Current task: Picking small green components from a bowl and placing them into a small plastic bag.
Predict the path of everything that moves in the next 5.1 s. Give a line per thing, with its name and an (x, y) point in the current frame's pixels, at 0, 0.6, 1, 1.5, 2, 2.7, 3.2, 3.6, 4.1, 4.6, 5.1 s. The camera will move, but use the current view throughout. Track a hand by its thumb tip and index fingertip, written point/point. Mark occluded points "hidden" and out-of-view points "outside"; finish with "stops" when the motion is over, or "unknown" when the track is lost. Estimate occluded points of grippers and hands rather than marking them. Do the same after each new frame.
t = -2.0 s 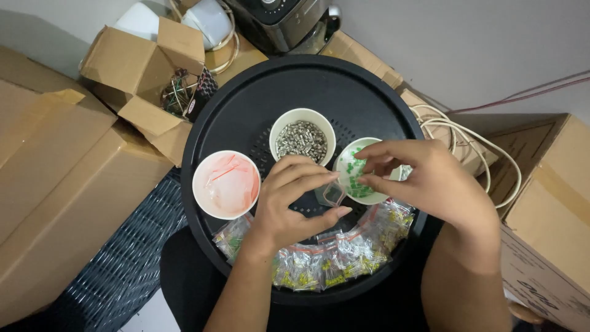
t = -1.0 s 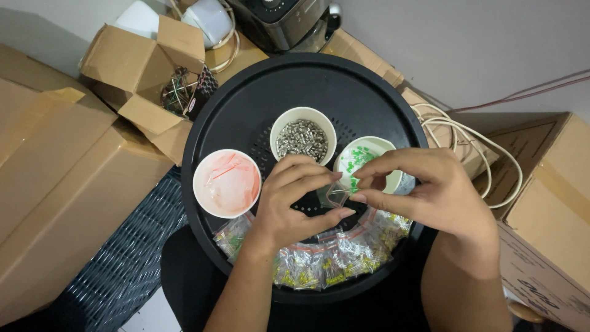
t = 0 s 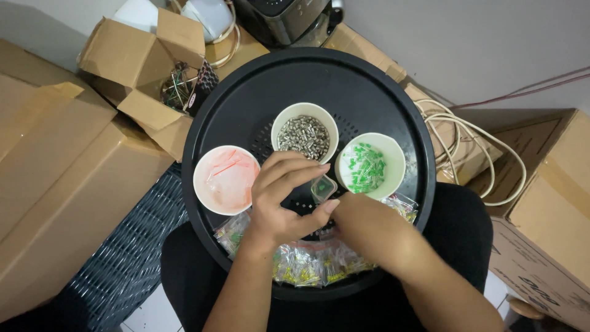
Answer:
small clear zip bag with red seal: (323, 188) (325, 188) (332, 190) (338, 194) stops
green LED: hidden hidden hidden hidden hidden hidden hidden hidden (365, 179) (352, 187) hidden
left hand: (336, 197)/(327, 167) (337, 197)/(328, 166) (349, 201)/(338, 173) (352, 208)/(344, 177) (354, 208)/(342, 177) (352, 206)/(341, 173) (351, 204)/(343, 173) (351, 205)/(343, 175) (351, 204)/(342, 176) (353, 207)/(341, 175) (353, 209)/(340, 176)
right hand: (340, 232)/(344, 231) (335, 234)/(346, 239) (386, 192)/(375, 181) (358, 211)/(353, 190) (364, 202)/(361, 193) (359, 163)/(354, 162) (350, 174)/(351, 173) (356, 178)/(360, 176) (379, 186)/(365, 176) (361, 199)/(353, 182) (363, 194)/(356, 179)

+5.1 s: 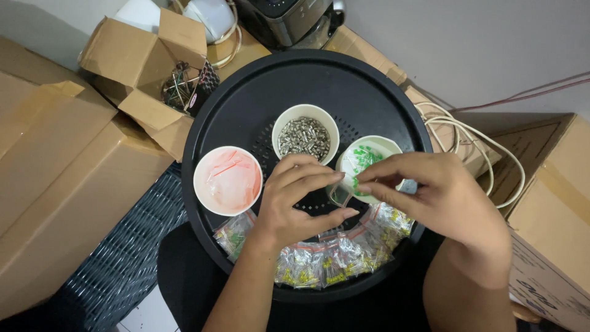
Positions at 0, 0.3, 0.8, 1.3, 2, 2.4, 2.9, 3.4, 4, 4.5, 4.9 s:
green LED: hidden hidden hidden (372, 160) (349, 186) hidden hidden hidden hidden hidden hidden
right hand: (365, 196)/(358, 181) (356, 170)/(351, 164) (351, 169)/(353, 169) (355, 167)/(357, 162) (356, 194)/(352, 185) (356, 195)/(349, 185) (355, 182)/(347, 175) (351, 175)/(351, 175) (354, 174)/(354, 172) (355, 169)/(351, 164) (351, 171)/(344, 165)

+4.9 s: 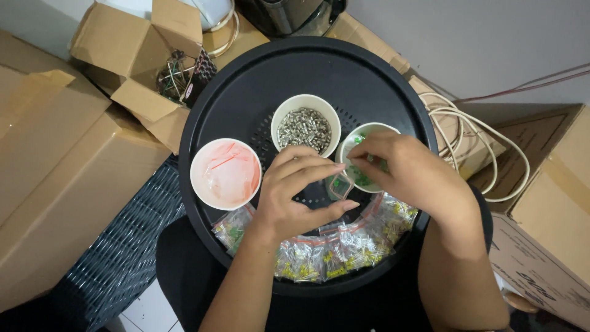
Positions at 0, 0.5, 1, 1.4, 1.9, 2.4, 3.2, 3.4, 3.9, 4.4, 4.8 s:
small clear zip bag with red seal: (339, 184) (339, 183) (337, 184) (337, 184) (332, 171) (332, 161) (339, 157) (341, 159) (348, 158) (350, 163) (346, 165)
green LED: hidden (354, 166) (344, 183) hidden hidden hidden hidden hidden hidden hidden hidden
left hand: (354, 198)/(343, 166) (355, 200)/(340, 166) (351, 201)/(340, 167) (352, 200)/(340, 166) (328, 176)/(321, 139) (330, 178)/(299, 123) (340, 178)/(315, 127) (338, 178)/(317, 128) (335, 180)/(317, 126) (337, 179)/(321, 128) (333, 178)/(315, 127)
right hand: (354, 164)/(346, 157) (360, 172)/(356, 162) (355, 190)/(346, 180) (353, 194)/(343, 182) (357, 161)/(343, 145) (349, 172)/(338, 167) (352, 169)/(351, 166) (349, 166)/(348, 161) (347, 166)/(350, 167) (340, 173)/(350, 172) (347, 174)/(339, 167)

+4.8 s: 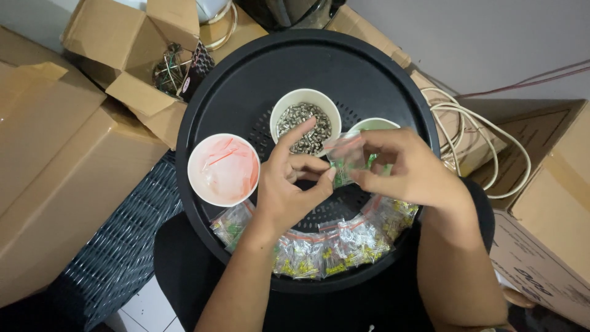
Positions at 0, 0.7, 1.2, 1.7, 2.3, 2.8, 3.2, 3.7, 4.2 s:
small clear zip bag with red seal: (346, 160) (347, 158) (347, 151) (349, 151) (351, 151) (347, 183) (347, 184) (338, 187) (343, 189)
left hand: (332, 174)/(314, 121) (336, 178)/(309, 116) (333, 171)/(303, 114) (336, 177)/(307, 116) (340, 180)/(321, 123) (347, 203)/(339, 155) (348, 213)/(340, 162) (353, 202)/(340, 174) (355, 203)/(344, 173)
right hand: (347, 170)/(339, 163) (347, 169)/(333, 140) (347, 182)/(337, 149) (346, 179)/(340, 146) (363, 153)/(354, 143) (351, 175)/(343, 157) (347, 178)/(342, 162) (365, 142)/(361, 129) (351, 173)/(351, 165)

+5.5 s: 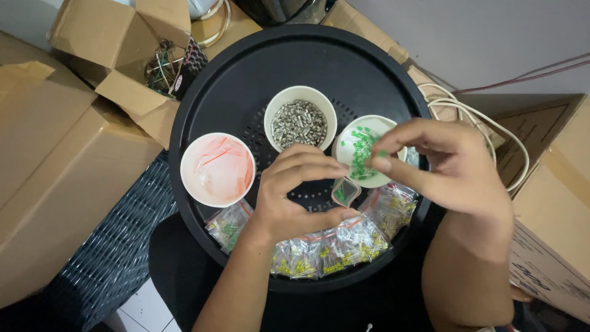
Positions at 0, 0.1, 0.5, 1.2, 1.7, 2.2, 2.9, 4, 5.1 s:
small clear zip bag with red seal: (345, 192) (345, 192) (345, 190) (334, 172) (324, 167) (318, 151) (326, 154) (325, 144) (336, 153)
green LED: (382, 155) (382, 173) (356, 188) hidden hidden hidden hidden hidden hidden
left hand: (358, 212)/(345, 173) (358, 213)/(342, 173) (357, 215)/(342, 172) (322, 180)/(326, 146) (342, 180)/(323, 134) (331, 170)/(300, 115) (337, 176)/(305, 115) (329, 167)/(310, 119) (331, 171)/(305, 115)
right hand: (376, 165)/(373, 152) (379, 183)/(377, 174) (358, 203)/(356, 187) (366, 164)/(351, 156) (350, 179)/(349, 179) (346, 178)/(341, 175) (345, 169)/(343, 169) (338, 166)/(330, 145) (342, 155)/(343, 164)

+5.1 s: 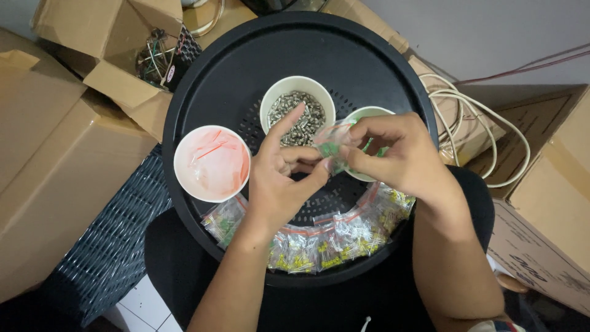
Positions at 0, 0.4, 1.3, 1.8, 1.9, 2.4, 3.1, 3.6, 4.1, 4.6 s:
small clear zip bag with red seal: (334, 146) (335, 148) (332, 129) (330, 128) (330, 128) (331, 131) (327, 136) (336, 141) (342, 147) (342, 146)
left hand: (329, 165)/(301, 107) (330, 166)/(304, 108) (332, 168)/(304, 109) (328, 162)/(300, 107) (328, 162)/(300, 107) (329, 161)/(302, 106) (329, 162)/(303, 109) (334, 168)/(310, 109) stops
right hand: (340, 148)/(341, 157) (341, 147)/(335, 150) (346, 144)/(340, 135) (339, 156)/(336, 136) (339, 158)/(335, 136) (347, 142)/(337, 134) (337, 148)/(332, 142) (334, 145)/(327, 145) stops

